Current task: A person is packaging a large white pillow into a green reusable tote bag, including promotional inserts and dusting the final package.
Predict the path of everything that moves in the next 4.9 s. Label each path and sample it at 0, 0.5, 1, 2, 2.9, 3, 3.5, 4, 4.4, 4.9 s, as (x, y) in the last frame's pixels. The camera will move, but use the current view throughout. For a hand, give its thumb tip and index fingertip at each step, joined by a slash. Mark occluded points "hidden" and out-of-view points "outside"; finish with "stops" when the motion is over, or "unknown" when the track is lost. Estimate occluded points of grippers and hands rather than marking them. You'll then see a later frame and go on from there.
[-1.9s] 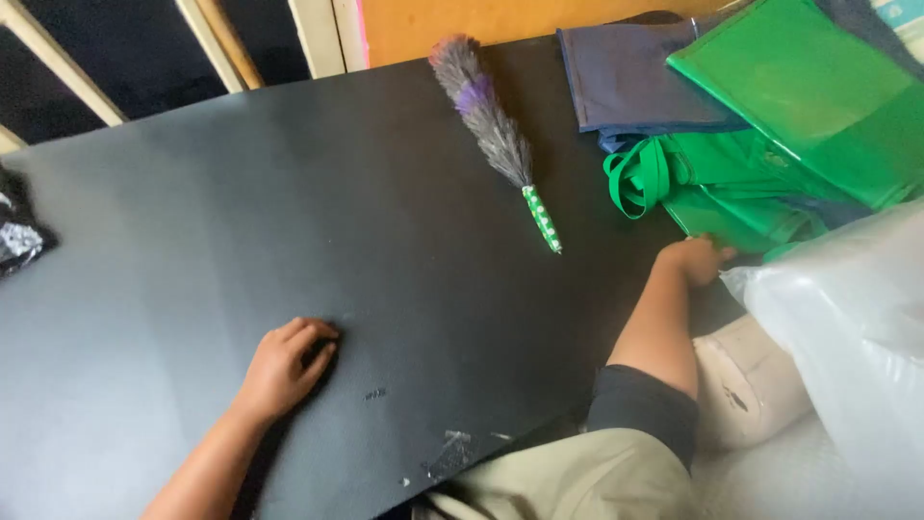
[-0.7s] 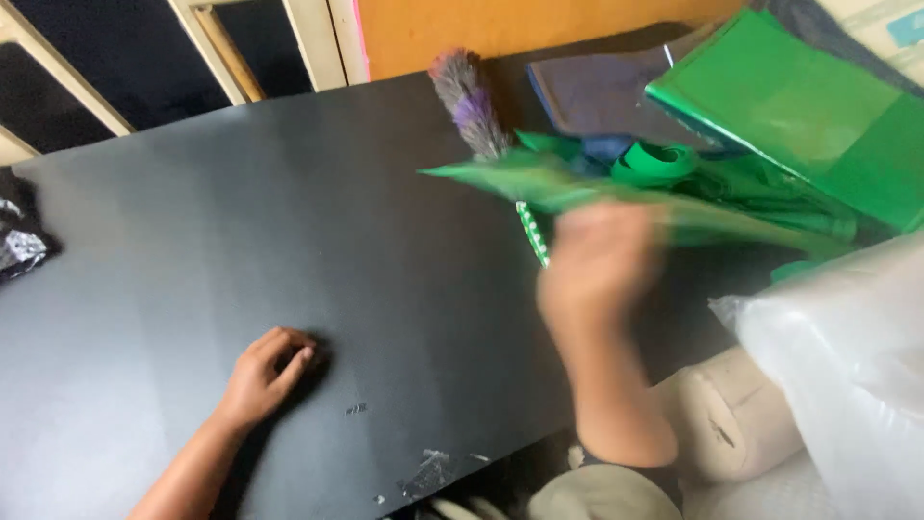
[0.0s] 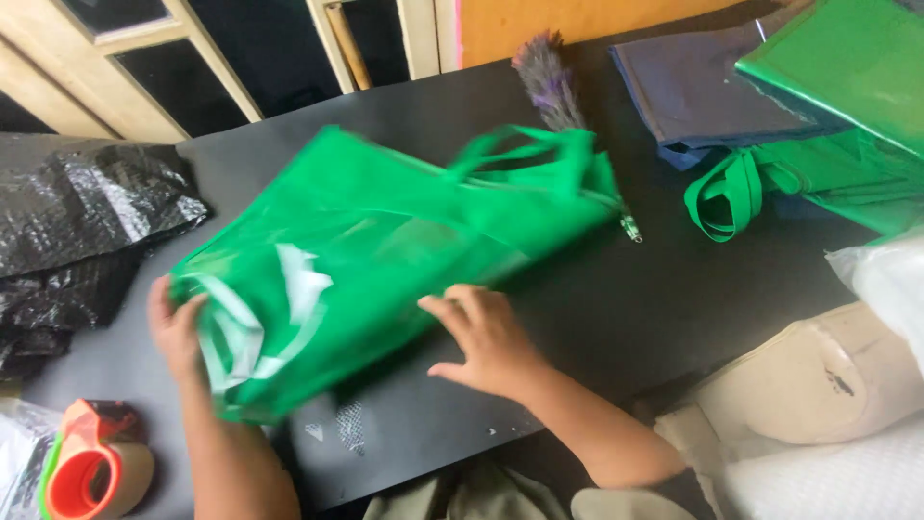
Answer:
green tote bag with clear front panel: (383, 260) (313, 221) (306, 208) (322, 247) (316, 254) stops
feather duster with green handle: (563, 113) (563, 113) (563, 113) (573, 126) (304, 181) (251, 289) (243, 323) (315, 307) (359, 195) (362, 257)
left hand: (201, 296)/(167, 278) (187, 297)/(171, 301) (247, 290)/(213, 265) (385, 335)/(362, 268) (411, 354)/(419, 314) (404, 353)/(412, 313) (393, 343)/(398, 316) (375, 321)/(377, 308) (354, 295)/(352, 292) (298, 275)/(300, 273)
right hand: (431, 373)/(425, 303) (374, 342)/(396, 237) (422, 184)/(443, 131) (592, 203)/(615, 184) (385, 222)/(383, 206) (389, 257)/(378, 245) (384, 267)/(373, 258) (440, 250)/(432, 249) (473, 217)/(467, 209) (491, 240)/(477, 232)

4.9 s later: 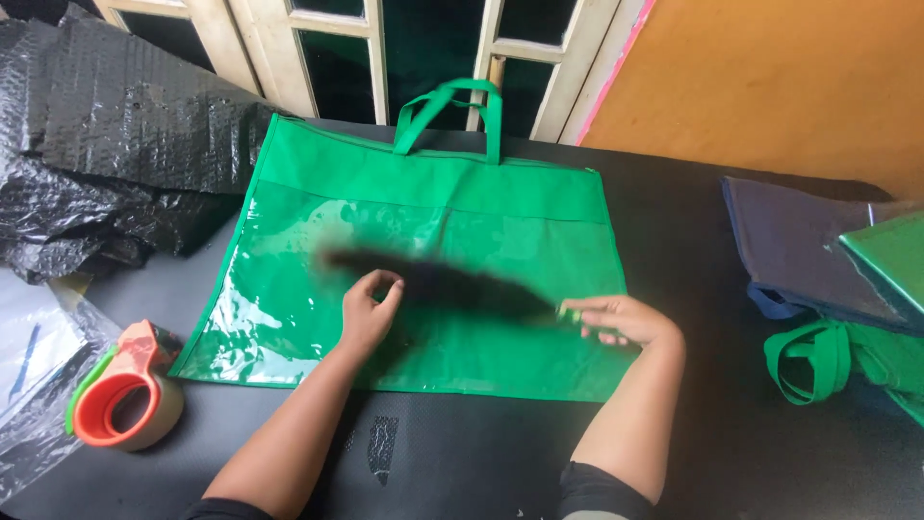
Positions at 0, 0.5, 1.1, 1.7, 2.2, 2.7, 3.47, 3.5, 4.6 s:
green tote bag with clear front panel: (422, 272) (422, 272) (422, 272) (422, 272) (438, 270) (458, 271) (514, 274) (504, 273) (465, 316)
feather duster with green handle: (450, 286) (469, 313) (606, 254) (656, 269) (701, 276) (723, 283) hidden hidden (726, 270)
left hand: (400, 283)/(402, 282) (364, 266)/(365, 261) (409, 300)/(401, 281) (277, 275)/(221, 274) (274, 257)/(258, 249) (339, 298)/(356, 285) (249, 257)/(273, 269) (241, 256)/(273, 262) (352, 436)/(362, 358)
right hand: (584, 319)/(569, 305) (591, 337)/(581, 323) (680, 341)/(679, 325) (688, 331)/(686, 314) (724, 347)/(724, 336) (620, 304)/(644, 301) (670, 296)/(669, 290) (668, 299)/(668, 292) (706, 341)/(758, 339)

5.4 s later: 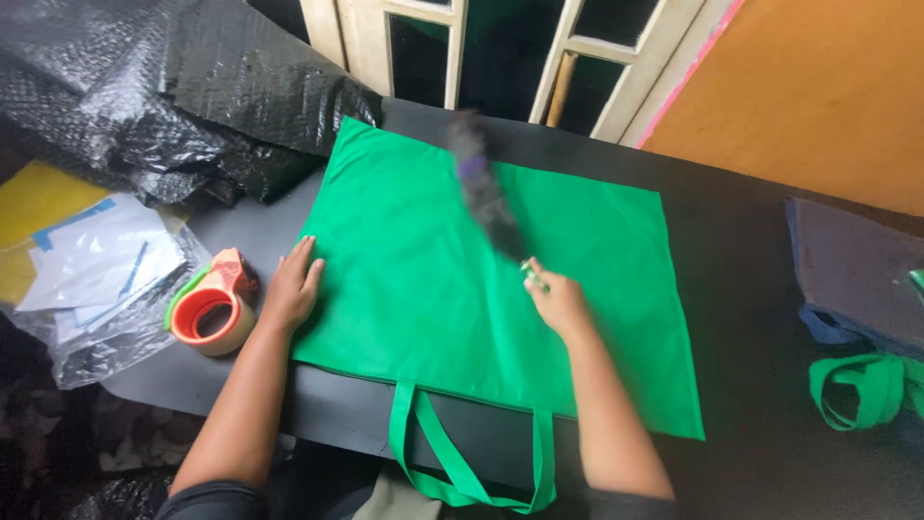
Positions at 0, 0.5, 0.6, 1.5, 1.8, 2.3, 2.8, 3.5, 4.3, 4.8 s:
green tote bag with clear front panel: (494, 282) (494, 282) (494, 282) (494, 282) (494, 282) (494, 282) (494, 282) (494, 282) (494, 282) (494, 308)
feather duster with green handle: (491, 205) (469, 202) (401, 298) (535, 235) (566, 225) (535, 235) (648, 286) (595, 313) (830, 362) outside
left hand: (323, 262)/(315, 237) (273, 252)/(281, 230) (271, 253)/(277, 231) (296, 286)/(306, 290) (296, 284)/(300, 289) (300, 279)/(303, 286) (305, 280)/(308, 286) (303, 280)/(307, 286) (339, 293)/(332, 261) (573, 463)/(581, 346)
right hand: (531, 288)/(529, 264) (531, 291)/(530, 269) (521, 315)/(510, 300) (613, 312)/(610, 294) (636, 305)/(632, 289) (620, 309)/(615, 293) (706, 395)/(707, 379) (656, 423)/(654, 396) (758, 428)/(796, 421) (636, 400)/(646, 396)

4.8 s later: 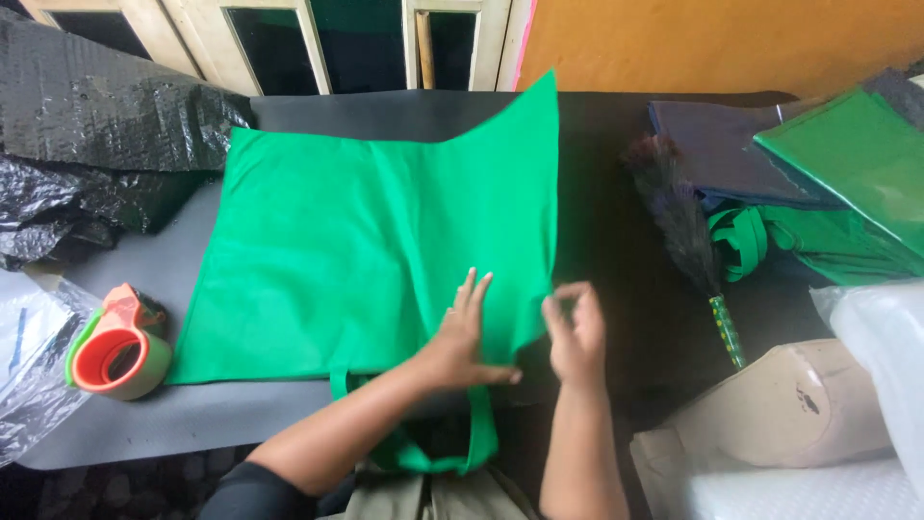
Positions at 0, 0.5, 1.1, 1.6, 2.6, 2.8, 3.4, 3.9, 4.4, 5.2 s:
green tote bag with clear front panel: (383, 253) (426, 158) (422, 188) (386, 287) stops
feather duster with green handle: (690, 243) (690, 243) (690, 243) (690, 243) (690, 243) (690, 243) (690, 243) (690, 243) (690, 243) (469, 83)
white pillow in plastic wrap: hidden hidden hidden outside (826, 354) (500, 259) (456, 242) (388, 163) (399, 190) (396, 212)
left hand: (505, 374)/(486, 272) (442, 291)/(466, 270) (316, 320)/(304, 302) unknown
right hand: (549, 305)/(557, 300) (517, 276)/(556, 266) (493, 317)/(483, 290) (711, 309)/(754, 285) (473, 364)/(473, 351) (349, 381)/(358, 344) (710, 296)/(708, 299) (563, 208)/(598, 183) (551, 230)/(577, 241) (573, 231)/(578, 221)

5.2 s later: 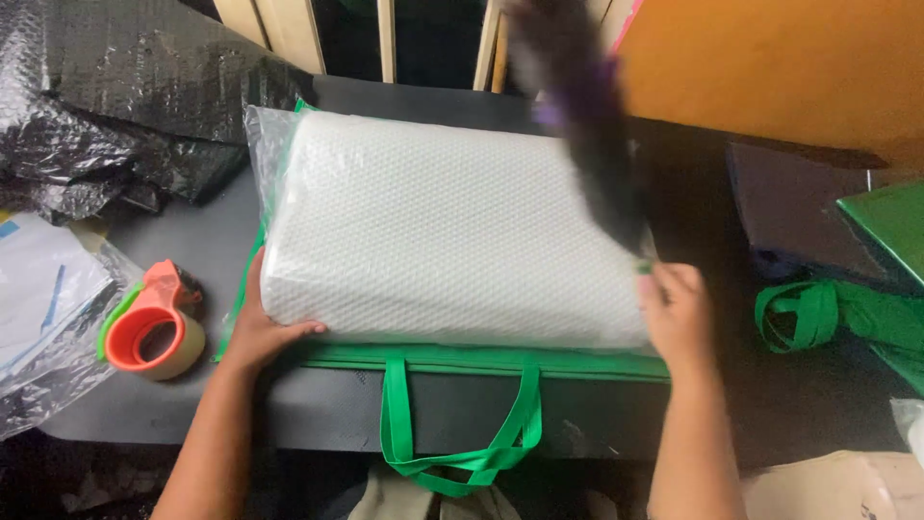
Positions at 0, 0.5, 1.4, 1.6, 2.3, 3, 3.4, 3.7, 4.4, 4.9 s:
feather duster with green handle: (592, 137) (369, 151) (474, 155) (442, 276) (562, 154) (532, 258) (542, 284) (687, 242) (662, 236) (719, 290)
left hand: (325, 331)/(258, 245) (316, 323)/(260, 252) (286, 305)/(258, 251) (284, 306)/(257, 252) (283, 304)/(255, 251) (280, 304)/(263, 253) (284, 302)/(270, 253) (284, 303)/(271, 252) (297, 297)/(254, 250) (303, 326)/(271, 291)
right hand: (641, 286)/(647, 274) (501, 222)/(503, 207) (577, 249)/(582, 230) (585, 284)/(584, 264) (614, 251)/(622, 237) (665, 314)/(659, 300) (679, 364)/(676, 351) (712, 340)/(715, 333) (708, 349)/(715, 346) (657, 324)/(672, 310)

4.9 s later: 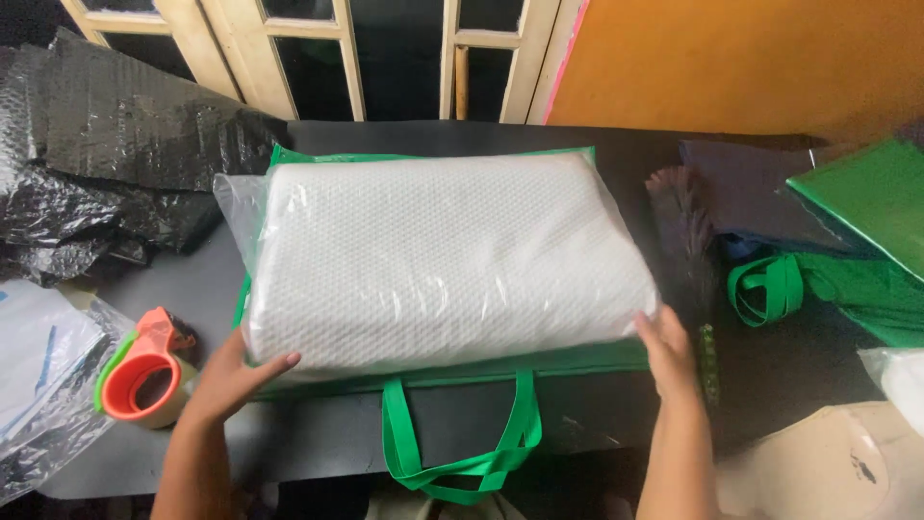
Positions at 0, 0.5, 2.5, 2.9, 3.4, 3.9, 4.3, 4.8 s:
feather duster with green handle: (690, 272) hidden (407, 165) (385, 233) (422, 254) (453, 233) (435, 275) (469, 252)
white pillow in plastic wrap: (445, 263) (427, 200) (434, 243) stops
left hand: (303, 354)/(268, 326) (243, 286)/(169, 217) (241, 325)/(234, 290) (242, 319)/(229, 285) (238, 320)/(234, 289) stops
right hand: (639, 311)/(652, 298) (618, 276)/(674, 209) (498, 224)/(498, 210) (505, 243)/(501, 233) (552, 258)/(549, 251) (572, 256)/(570, 252) (563, 274)/(560, 261) (591, 280)/(592, 266)

